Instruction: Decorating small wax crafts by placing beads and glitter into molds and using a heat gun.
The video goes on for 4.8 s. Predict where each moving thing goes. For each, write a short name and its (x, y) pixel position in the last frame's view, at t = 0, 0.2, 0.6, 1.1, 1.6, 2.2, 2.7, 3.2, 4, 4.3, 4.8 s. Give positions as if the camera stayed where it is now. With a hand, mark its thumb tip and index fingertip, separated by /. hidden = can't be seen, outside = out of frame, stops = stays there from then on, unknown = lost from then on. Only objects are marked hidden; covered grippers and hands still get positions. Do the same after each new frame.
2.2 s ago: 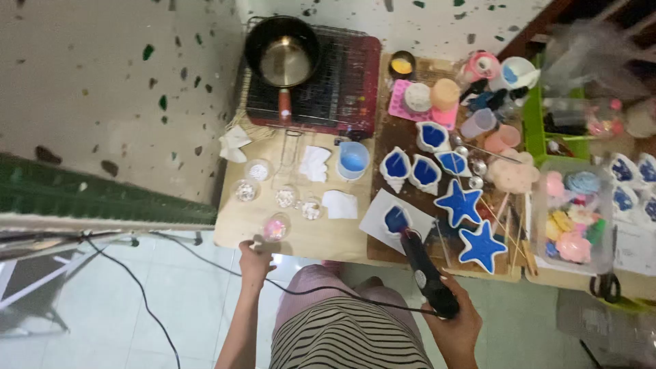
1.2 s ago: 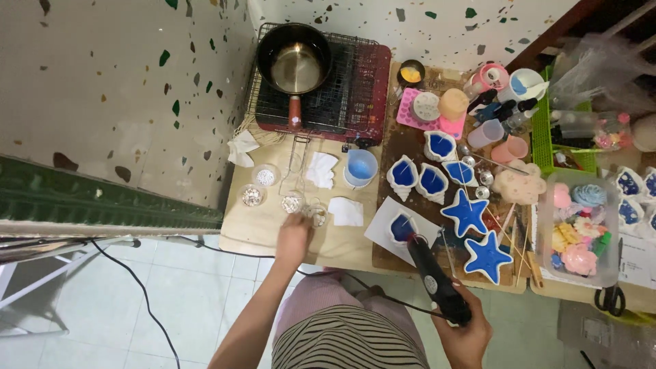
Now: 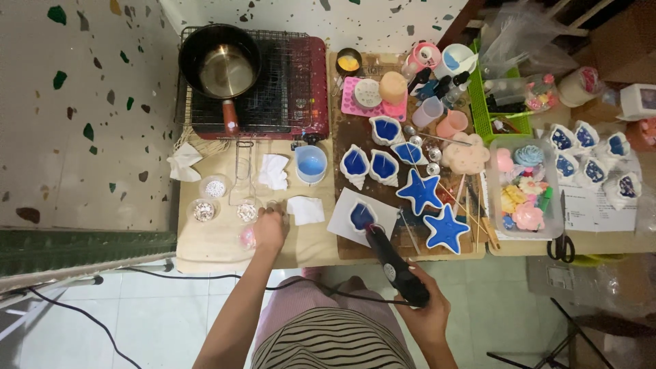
black heat gun with red nozzle: (397, 266) (393, 264) (386, 261) (389, 247) (391, 252) (389, 251) (384, 249) (391, 241) (397, 246) stops
left hand: (285, 214)/(279, 210) (287, 216)/(278, 209) (287, 221)/(277, 211) (282, 217)/(279, 207) (283, 218)/(277, 208) (282, 216)/(279, 209) (284, 219)/(284, 214) (282, 221)/(281, 214) (240, 216)/(238, 211) (243, 211)/(241, 204) (246, 223)/(245, 215)
right hand: (398, 294)/(414, 267) (393, 293)/(409, 264) (387, 290)/(403, 260) (388, 274)/(405, 248) (392, 279)/(408, 254) (387, 278)/(404, 252) (382, 276)/(399, 251) (389, 266)/(406, 239) (400, 272)/(417, 245) (401, 275)/(419, 250) (397, 272)/(415, 245)

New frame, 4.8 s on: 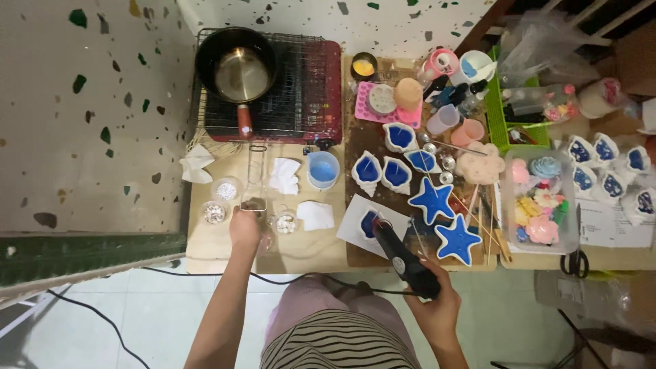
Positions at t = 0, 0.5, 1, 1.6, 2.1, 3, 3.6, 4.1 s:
black heat gun with red nozzle: (406, 259) (400, 267) (408, 275) (399, 277) (237, 315) (194, 257) (189, 245) (180, 251)
left hand: (254, 226)/(253, 218) (253, 223)/(253, 216) (249, 216)/(249, 211) (250, 238)/(247, 229) (244, 312)/(227, 296) (208, 257)/(178, 257) (204, 246)/(172, 241) (251, 252)/(253, 239)
right hand: (406, 286)/(425, 260) (402, 296)/(419, 267) (407, 302)/(425, 274) (403, 314)/(412, 279) (308, 276)/(302, 264) (238, 220)/(238, 214) (239, 219)/(239, 215) (280, 234)/(275, 227)

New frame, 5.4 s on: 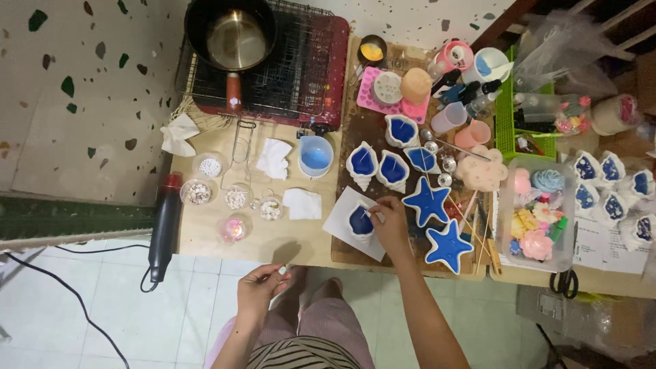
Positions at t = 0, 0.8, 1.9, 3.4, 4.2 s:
left hand: (278, 273)/(282, 267) (285, 275)/(285, 270) (319, 257)/(324, 250) (245, 279)/(250, 277) (250, 243)/(258, 242)
right hand: (372, 215)/(372, 212) (366, 214)/(370, 211) (364, 241)/(364, 234) (268, 218)/(265, 214) (258, 213)/(261, 211)

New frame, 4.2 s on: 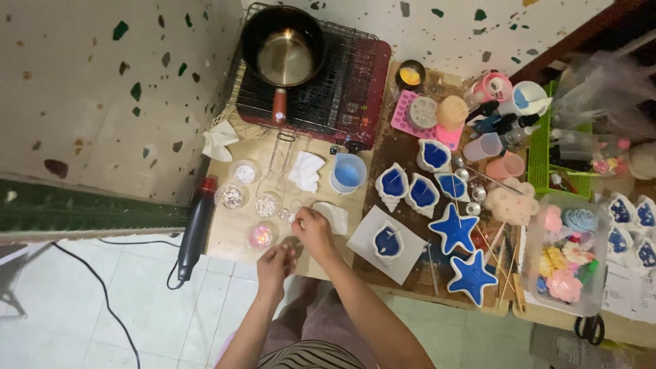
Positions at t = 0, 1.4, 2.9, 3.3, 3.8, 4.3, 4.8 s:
tiny white shell bead: hidden hidden (418, 271) (428, 288) (421, 278) stops
left hand: (284, 249)/(292, 249) (358, 261)/(363, 262) (262, 184)/(265, 176) (259, 173)/(258, 175) (254, 173)/(254, 173) (259, 171)/(258, 171) (249, 159)/(243, 149)
right hand: (296, 221)/(299, 219) (401, 254)/(404, 247) (425, 271)/(425, 263) (431, 291)/(434, 282) (424, 282)/(426, 272) stops

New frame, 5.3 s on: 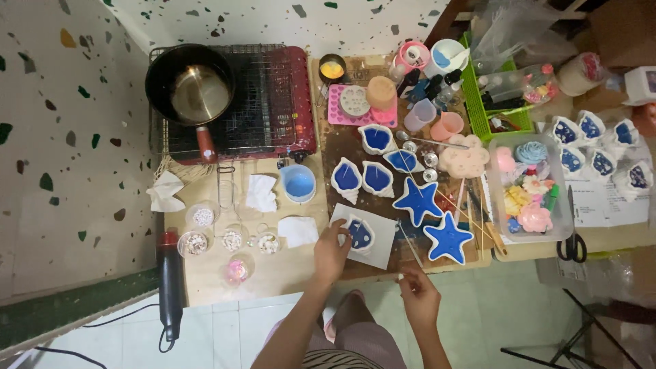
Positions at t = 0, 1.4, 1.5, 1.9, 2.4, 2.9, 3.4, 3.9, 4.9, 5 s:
tiny white shell bead: (401, 277) (409, 288) (408, 287) (396, 273) (339, 274) (354, 264) (356, 227) hidden hidden hidden
left hand: (349, 238)/(344, 222) (209, 213)/(209, 216) (211, 213)/(210, 215) (189, 211)/(188, 210) (262, 242)/(264, 236) (349, 256)/(351, 257) (343, 242)/(343, 236) (353, 252)/(353, 246) (224, 324)/(231, 324) (225, 324)/(233, 324)
right hand: (403, 279)/(404, 269) (414, 286)/(414, 278) (414, 286)/(415, 277) (398, 275)/(399, 266) (340, 275)/(340, 263) (359, 265)/(356, 256) (364, 237)/(359, 226) (381, 255)/(377, 243) (354, 267)/(356, 245) (355, 267)/(359, 245)

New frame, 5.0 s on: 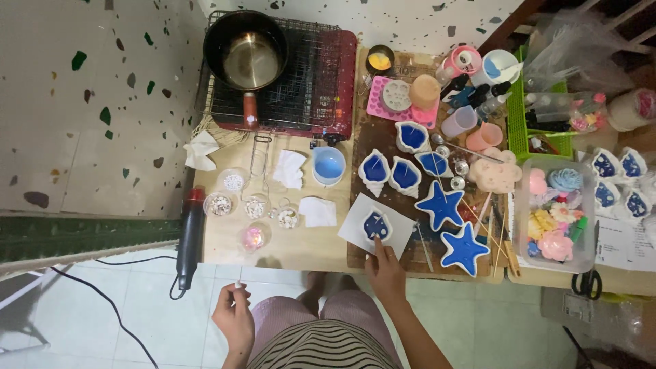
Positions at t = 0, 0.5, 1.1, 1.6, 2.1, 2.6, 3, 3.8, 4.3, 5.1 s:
small clear cup of pink glitter: (254, 238) (254, 238) (254, 238) (248, 245) (284, 272) (341, 255) (335, 247) (327, 251) (328, 253) (332, 255)
left hand: (238, 285)/(245, 287) (236, 289)/(244, 290) (232, 292)/(236, 289) (265, 255)/(232, 237) (293, 282)/(273, 262) (346, 272)/(337, 244) (344, 261)/(326, 234) (336, 265)/(315, 240) (338, 267)/(319, 240) (341, 270)/(323, 242)
right hand: (369, 258)/(378, 237) (379, 246)/(387, 227) (376, 246)/(381, 229) (285, 260)/(282, 254) (289, 268)/(282, 260) (346, 254)/(341, 245) (380, 229)/(380, 223) (374, 225)/(375, 219) (380, 224)/(379, 217) (382, 233)/(379, 224)

